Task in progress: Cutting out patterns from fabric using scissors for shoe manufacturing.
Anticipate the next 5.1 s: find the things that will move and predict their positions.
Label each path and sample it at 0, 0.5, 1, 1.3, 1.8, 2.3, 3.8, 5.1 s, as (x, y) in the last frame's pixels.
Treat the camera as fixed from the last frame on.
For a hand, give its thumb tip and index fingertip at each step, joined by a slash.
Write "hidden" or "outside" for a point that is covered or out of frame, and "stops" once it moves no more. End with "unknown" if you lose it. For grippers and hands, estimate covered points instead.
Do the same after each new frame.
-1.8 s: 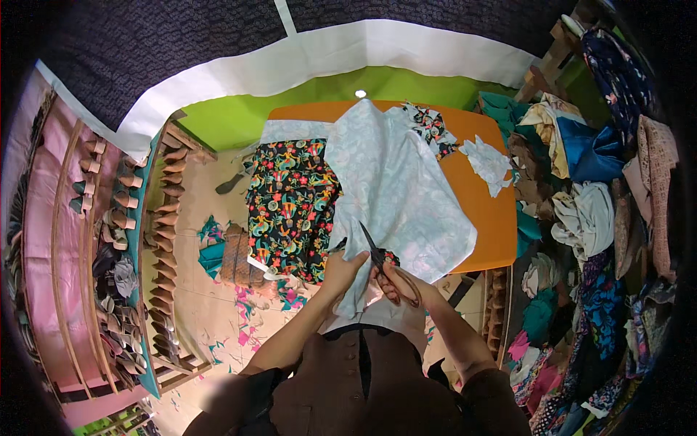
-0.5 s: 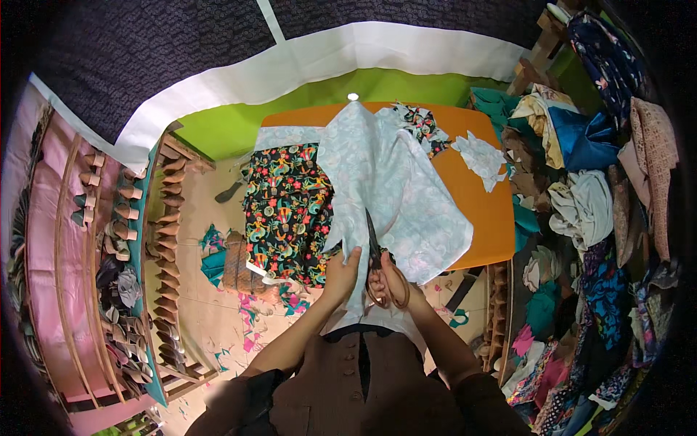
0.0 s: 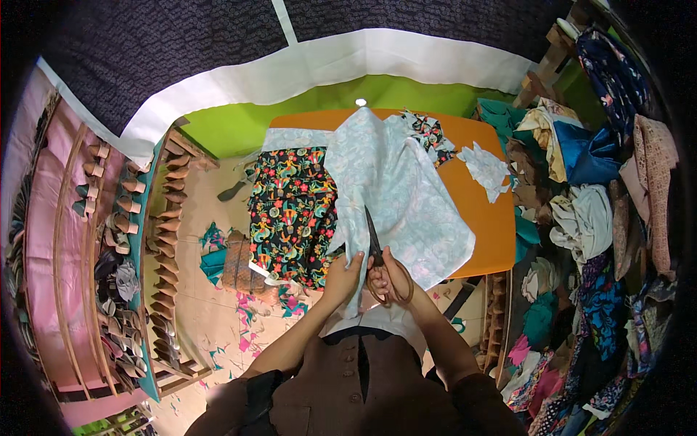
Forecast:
large metal scissors with brown handles: (377, 252) (378, 246) (377, 238) (376, 237) (372, 233) (378, 229) (393, 222) (382, 231)
large printed fabric sheet with pale blue backing: (394, 198) (394, 195) (391, 193) (390, 192) (387, 192) (388, 189) (382, 185) (384, 186)
left hand: (359, 253)/(357, 261) (361, 254)/(357, 261) (356, 255)/(352, 259) (354, 259)/(350, 263) (342, 257)/(336, 263) (362, 230)/(351, 217) (379, 243)/(373, 237) (348, 237)/(322, 246)
right hand: (388, 246)/(371, 268) (390, 240)/(375, 262) (389, 233)/(377, 256) (388, 230)/(377, 255) (385, 225)/(376, 253) (388, 225)/(382, 251) (395, 211)/(413, 234) (388, 226)/(399, 246)

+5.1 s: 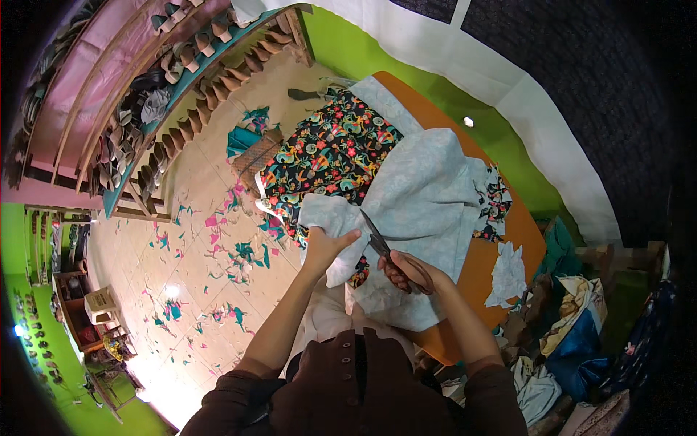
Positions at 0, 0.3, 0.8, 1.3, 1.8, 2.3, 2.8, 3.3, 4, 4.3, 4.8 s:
large metal scissors with brown handles: (382, 247) (378, 247) (372, 246) (377, 246) (370, 246) (369, 244) (359, 240) (355, 233) (423, 232) (493, 236) (516, 262)
large printed fabric sheet with pale blue backing: (419, 213) (415, 213) (414, 214) (415, 214) (414, 214) (414, 213) (410, 213) (407, 207) (407, 220) (417, 242) (427, 246)
left hand: (351, 227)/(326, 212) (361, 239)/(336, 225) (349, 231)/(336, 224) (348, 234)/(341, 231) (348, 236)/(343, 231) (350, 237)/(345, 232) (344, 238)/(339, 229) (337, 237)/(333, 232) (358, 157)/(380, 191) (391, 243)/(397, 243) (450, 217)/(460, 213)
right hand: (390, 250)/(384, 270) (386, 245)/(382, 269) (384, 244)/(377, 270) (384, 243)/(376, 267) (377, 236)/(367, 267) (377, 226)/(376, 264) (373, 221)/(367, 259) (372, 217)/(349, 247) (404, 244)/(405, 257) (470, 235)/(467, 250) (503, 261)/(482, 267)

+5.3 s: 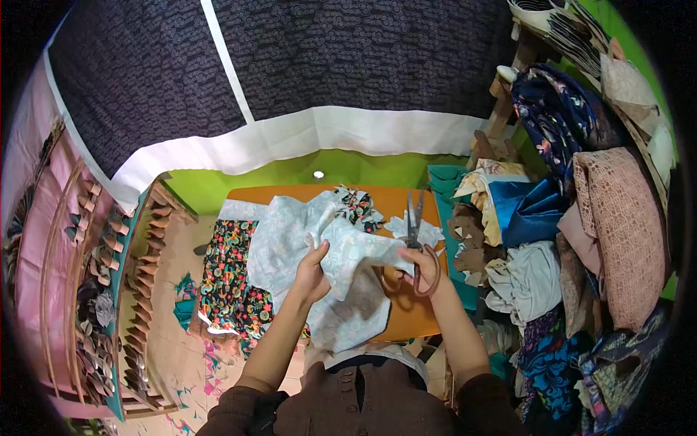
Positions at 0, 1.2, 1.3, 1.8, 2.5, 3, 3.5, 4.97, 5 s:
large metal scissors with brown handles: (413, 241) (363, 230) (379, 220) (420, 206) (424, 215) (428, 219) (397, 291) (382, 283) (382, 283)
left hand: (327, 242)/(340, 234) (343, 266)/(336, 234) (348, 267)/(348, 238) (318, 247)/(358, 247) (339, 275)/(353, 263) (328, 261)/(336, 260) (334, 250)/(318, 232) (372, 283)/(343, 245) (372, 283)/(343, 244)
right hand: (402, 249)/(398, 247) (370, 263)/(353, 249) (377, 253)/(362, 239) (413, 215)/(400, 210) (415, 220)/(403, 220) (417, 225)/(410, 223) (409, 281)/(378, 298) (405, 282)/(371, 299) (405, 282)/(371, 299)

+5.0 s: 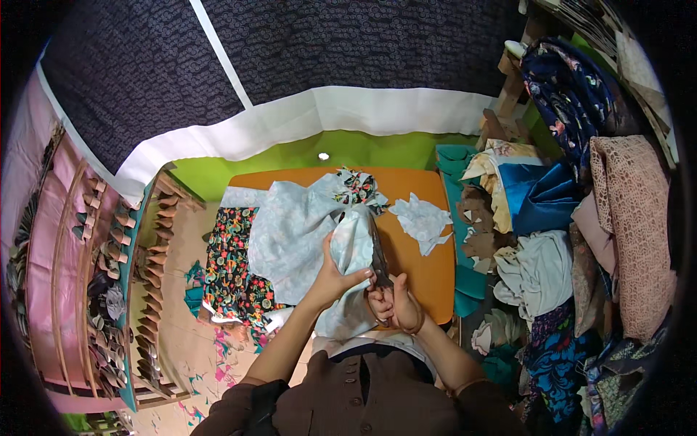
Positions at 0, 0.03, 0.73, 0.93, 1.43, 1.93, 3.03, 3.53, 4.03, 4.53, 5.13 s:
large metal scissors with brown handles: (381, 272) (381, 272) (387, 263) (389, 263) (389, 265) (392, 268) (396, 266) (397, 265) (397, 265) (395, 275) (394, 285)
left hand: (370, 273)/(340, 231) (370, 272)/(340, 231) (367, 228)/(363, 229) (365, 231)/(362, 245) (365, 234)/(366, 246) (379, 242)/(377, 250) (387, 254)/(384, 259) (388, 249)/(387, 260) (366, 240)/(370, 242) (361, 234)/(353, 232) (370, 258)/(369, 249)
right hand: (405, 272)/(370, 288) (405, 272)/(370, 289) (402, 281)/(379, 276) (411, 274)/(376, 279) (413, 271)/(377, 282) (411, 277)/(376, 279) (421, 271)/(378, 278) (419, 270)/(383, 282) (419, 275)/(386, 279) (420, 288)/(387, 293) (421, 297)/(388, 299)

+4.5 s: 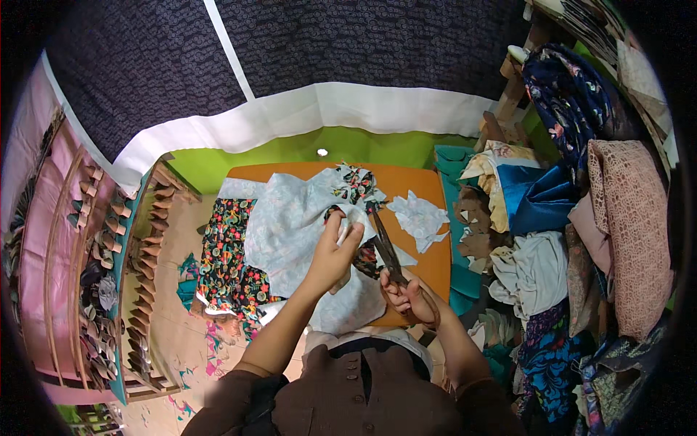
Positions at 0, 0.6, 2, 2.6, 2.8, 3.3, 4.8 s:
large metal scissors with brown handles: (393, 268) (392, 277) (389, 283) (389, 280) (391, 270) (354, 267) (310, 273)
large printed fabric sheet with pale blue backing: (308, 238) (307, 242) (313, 235) (313, 233) (309, 232) (288, 226) (271, 218)
left hand: (361, 226)/(353, 224) (369, 250)/(368, 242) (370, 271)/(362, 269) (368, 269)/(355, 268) (369, 252)/(362, 234) (341, 247)/(336, 238) (294, 269)/(299, 262)
right hand: (419, 281)/(385, 286) (420, 289)/(386, 292) (433, 286)/(383, 306) (434, 270)/(383, 303) (425, 273)/(382, 292) (364, 275)/(347, 283) (322, 280)/(312, 295)

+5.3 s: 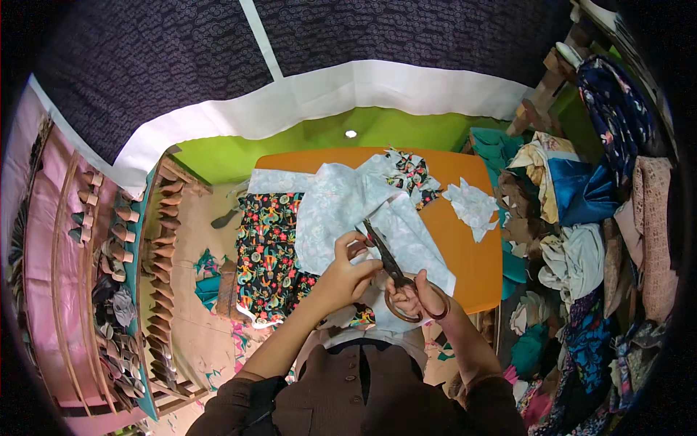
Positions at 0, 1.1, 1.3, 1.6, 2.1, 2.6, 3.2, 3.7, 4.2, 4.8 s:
large metal scissors with brown handles: (395, 272) (415, 222) (421, 216) (419, 203) (412, 221) (432, 215) (395, 286) (389, 274) stops
small pale blue fabric cutout: hidden (386, 226) (393, 226) (386, 236) (368, 238) (374, 241) (359, 202) (358, 208) (359, 220) (355, 222)
left hand: (371, 273)/(380, 264) (384, 258)/(387, 251) (358, 238)/(351, 210) (372, 246)/(372, 243) (340, 221)/(363, 221) (376, 255)/(369, 230) (338, 214)/(355, 219) (346, 225)/(364, 229) (365, 241)/(369, 249) (363, 243)/(368, 247)
right hand: (428, 268)/(392, 293) (388, 248)/(391, 241) (403, 244)/(407, 230) (409, 235)/(409, 224) (401, 244)/(397, 233) (411, 239)/(411, 225) (407, 288)/(376, 287) (400, 271)/(368, 277) (413, 270)/(372, 278) (423, 279)/(378, 287)

